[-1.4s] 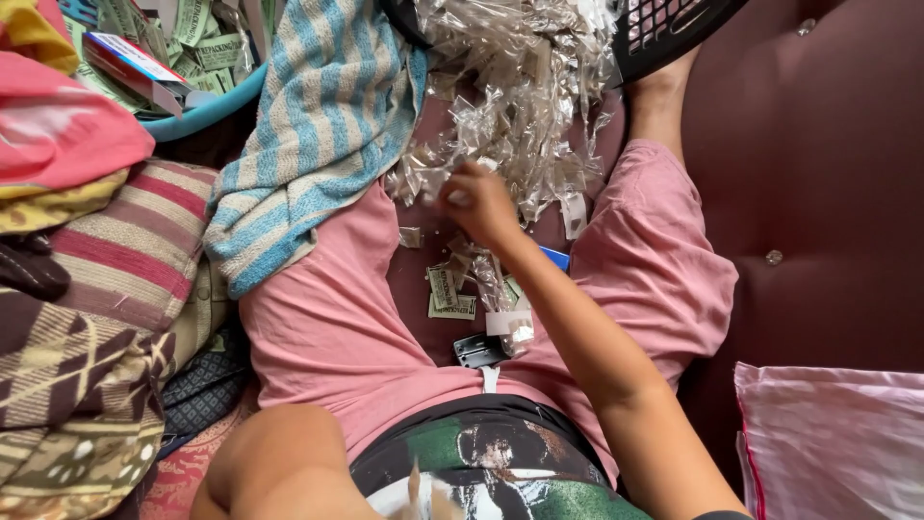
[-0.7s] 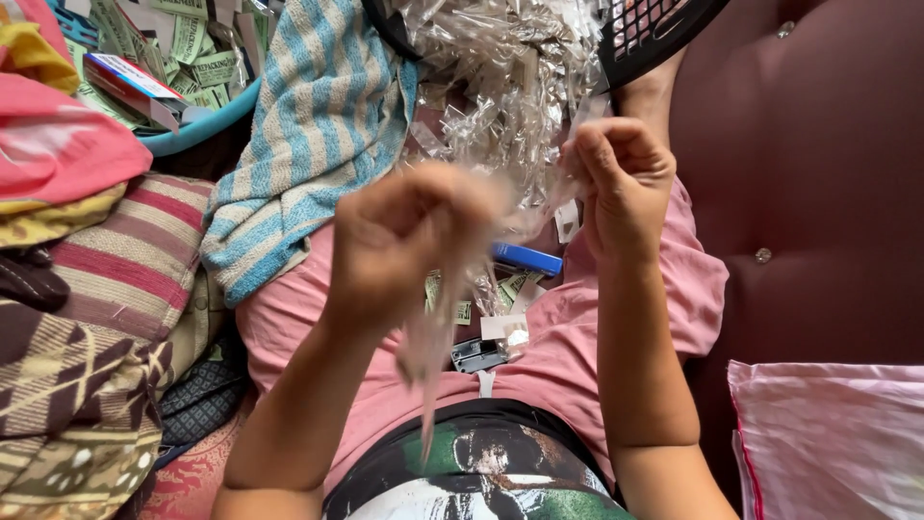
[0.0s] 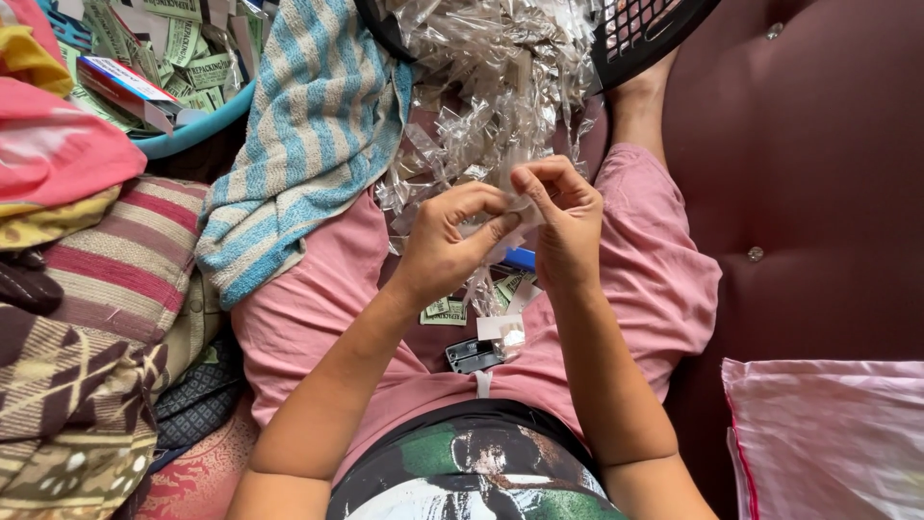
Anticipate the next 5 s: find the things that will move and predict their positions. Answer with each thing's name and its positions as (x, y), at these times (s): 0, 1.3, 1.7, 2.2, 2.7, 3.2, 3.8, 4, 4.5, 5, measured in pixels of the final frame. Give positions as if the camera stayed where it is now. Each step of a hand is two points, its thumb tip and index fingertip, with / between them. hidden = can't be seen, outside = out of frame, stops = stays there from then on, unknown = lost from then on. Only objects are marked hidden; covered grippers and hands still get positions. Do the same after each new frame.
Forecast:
clear plastic packets on a card header: (497, 318) (497, 318) (497, 318) (499, 314) (492, 288) (475, 235) (476, 211) (478, 210) (476, 213) (462, 207)
bunch of clear plastic packets: (517, 209) (488, 207) (494, 202) (599, 185) (616, 232) hidden hidden hidden hidden hidden
left hand: (523, 213)/(524, 217) (485, 198)/(495, 210) (500, 194)/(498, 203) (484, 327)/(488, 293) (474, 263)/(493, 232) (456, 197)/(444, 167) (469, 193)/(474, 197) (473, 196)/(476, 198) (476, 201)/(475, 204) (457, 201)/(453, 212)
right hand: (513, 168)/(517, 173) (496, 180)/(495, 186) (508, 178)/(504, 181) (659, 161)/(658, 163) (680, 165)/(678, 176) (485, 199)/(487, 199) (480, 193)/(524, 153) (484, 194)/(539, 156) (480, 206)/(489, 208) (483, 243)/(508, 200)

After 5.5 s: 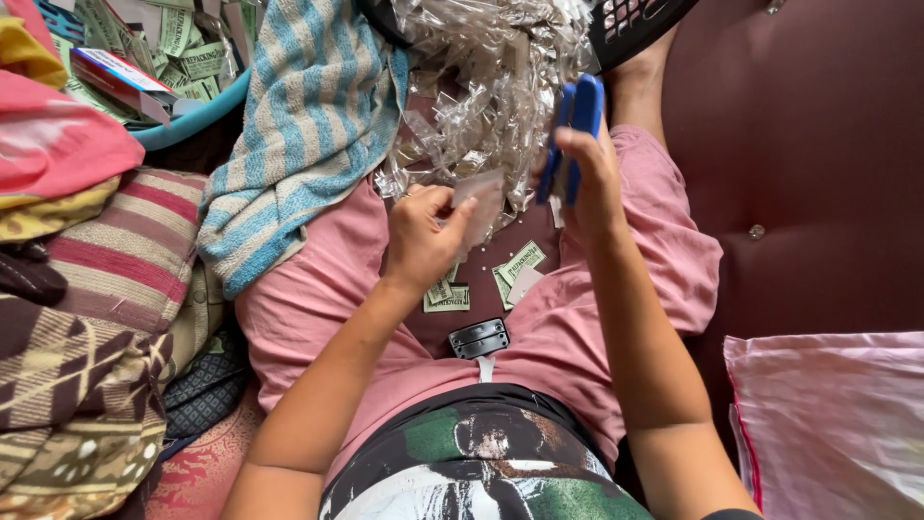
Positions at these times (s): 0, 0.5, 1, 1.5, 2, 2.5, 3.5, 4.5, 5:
blue stapler: (572, 137) (518, 151) (502, 158) (525, 262) (552, 241) stops
clear plastic packets on a card header: (478, 202) (485, 215) (489, 219) (480, 272) (490, 286) stops
left hand: (469, 203)/(461, 214) (485, 205)/(475, 219) (492, 213)/(482, 219) (471, 272)/(465, 273) (470, 177)/(478, 173) (520, 142)/(515, 140) (509, 188)/(521, 175) (508, 196)/(509, 168) (519, 185)/(486, 131)
right hand: (559, 130)/(562, 112) (553, 119)/(517, 144) (553, 118)/(506, 161) (492, 264)/(503, 246) (506, 188)/(504, 185) (544, 193)/(534, 183) (532, 131)/(533, 141) (518, 158)/(512, 163) (510, 151)/(516, 126)

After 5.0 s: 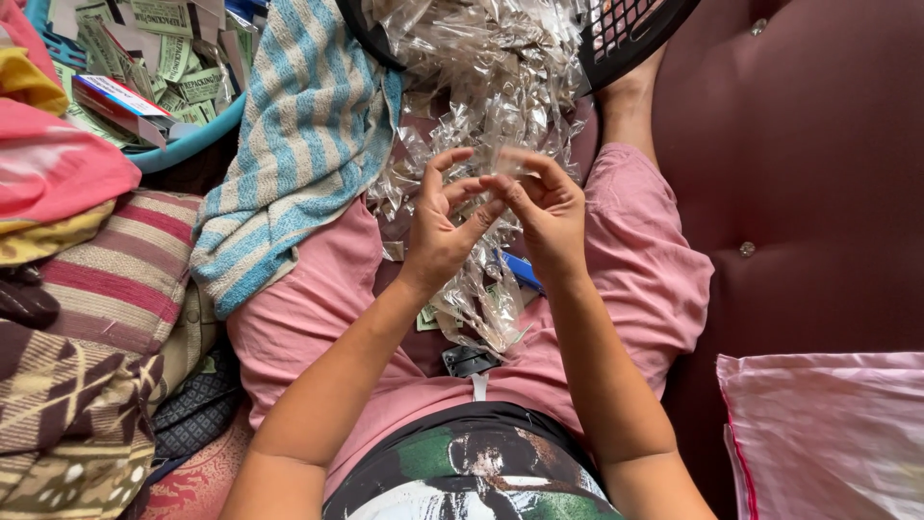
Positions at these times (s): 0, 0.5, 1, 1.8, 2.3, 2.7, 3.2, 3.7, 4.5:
bunch of clear plastic packets: (491, 173) (496, 194) (489, 198) (510, 231) (505, 193) (465, 193) (473, 205) (478, 212) (489, 209)
left hand: (507, 205)/(474, 153) (516, 220)/(494, 168) (497, 203)/(503, 197) (505, 245)/(505, 248) (498, 230)/(499, 231) (451, 192)/(460, 192) (474, 197)/(481, 199) (478, 200)/(485, 194) (487, 218)/(479, 217)
right hand: (497, 173)/(504, 149) (502, 176)/(561, 115) (498, 184)/(555, 112) (518, 234)/(526, 230) (495, 169)/(505, 140) (455, 212)/(466, 170) (477, 180)/(471, 181) (489, 177)/(485, 181) (492, 187)/(500, 183)

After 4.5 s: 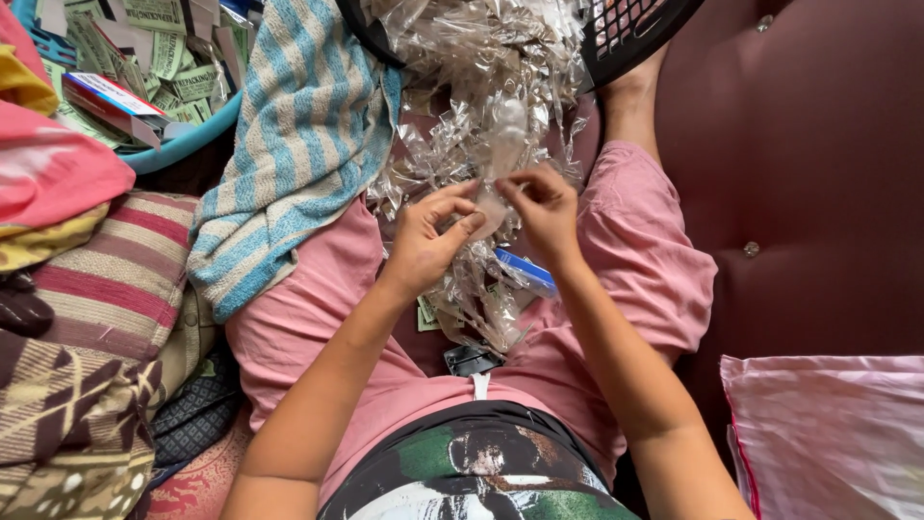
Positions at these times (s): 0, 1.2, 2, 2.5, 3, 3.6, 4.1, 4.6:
clear plastic packets on a card header: (478, 302) (478, 302) (478, 302) (478, 302) (478, 302) (478, 302) (478, 302) (476, 273)
bunch of clear plastic packets: (488, 207) (462, 195) (361, 155) (401, 190) (471, 205) (465, 183) (469, 196) (577, 174)
left hand: (486, 216)/(478, 215) (462, 191)/(471, 192) (359, 151)/(364, 157) (402, 183)/(402, 183) (477, 216)/(478, 216) (463, 188)/(466, 190) (464, 183)/(477, 192) (539, 335)/(536, 297)
right hand: (490, 184)/(499, 180) (466, 177)/(464, 172) (464, 198)/(459, 179) (432, 183)/(436, 178) (504, 178)/(464, 177) (459, 197)/(476, 164) (479, 184)/(477, 181) (614, 155)/(614, 157)

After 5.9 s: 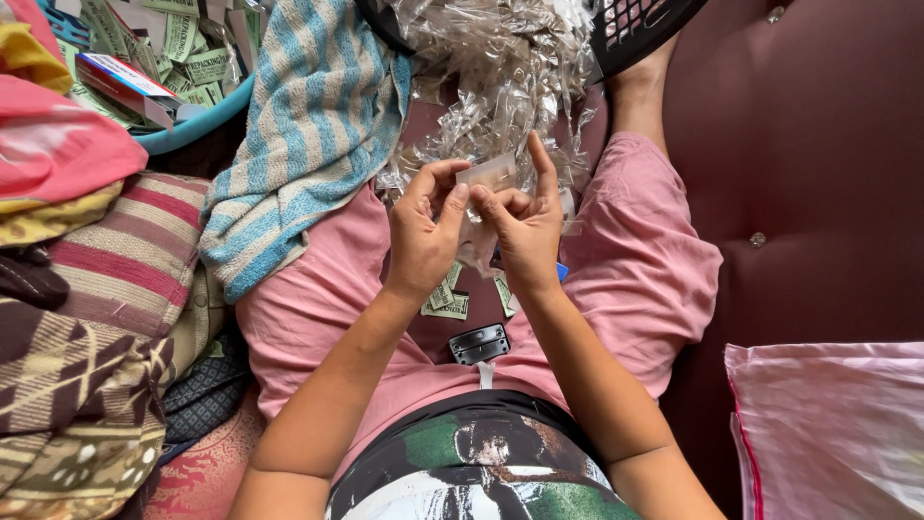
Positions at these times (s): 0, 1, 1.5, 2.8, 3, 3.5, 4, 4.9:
blue stapler: (560, 269) (560, 269) (535, 254) (541, 158) (535, 161) (561, 141) (560, 175) (560, 175)
small black hole punch: (479, 344) (479, 344) (479, 344) (479, 344) (479, 344) (479, 344) (475, 347) (529, 213)
clear plastic packets on a card header: (487, 195) (493, 204) (473, 199) (499, 215) (499, 219) (461, 207) (439, 206) (479, 221)
left hand: (463, 181)/(469, 160) (486, 200)/(480, 217) (461, 194)/(454, 210) (497, 210)/(495, 214) (498, 211)/(497, 219) (454, 201)/(449, 185) (418, 169)/(420, 180) (481, 186)/(479, 203)
right hand: (476, 190)/(535, 139) (490, 192)/(497, 171) (515, 256)/(532, 250) (581, 124)/(521, 157) (587, 126)/(525, 160) (523, 149)/(557, 146) (495, 355)/(469, 328) (541, 192)/(523, 185)

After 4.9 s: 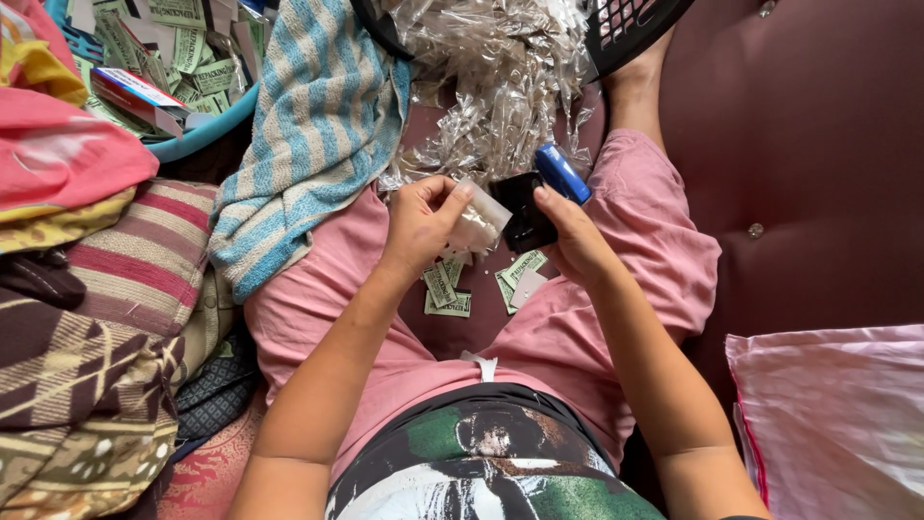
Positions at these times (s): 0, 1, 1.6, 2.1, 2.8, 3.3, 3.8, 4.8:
small black hole punch: (523, 211) (509, 233) (459, 335) stops
clear plastic packets on a card header: (475, 221) (475, 226) (458, 211) hidden hidden hidden hidden hidden
small clear plastic packet: hidden hidden hidden hidden hidden (475, 144) (480, 120) (442, 174)
left hand: (476, 187)/(474, 203) (479, 189)/(478, 200) (462, 178)/(463, 193) (441, 187)/(440, 173) (440, 180)/(442, 174) (444, 144)/(435, 134) (468, 169)/(465, 170) (450, 169)/(452, 153)
right hand: (536, 191)/(519, 185) (513, 218)/(503, 197) (480, 253)/(481, 234) unknown

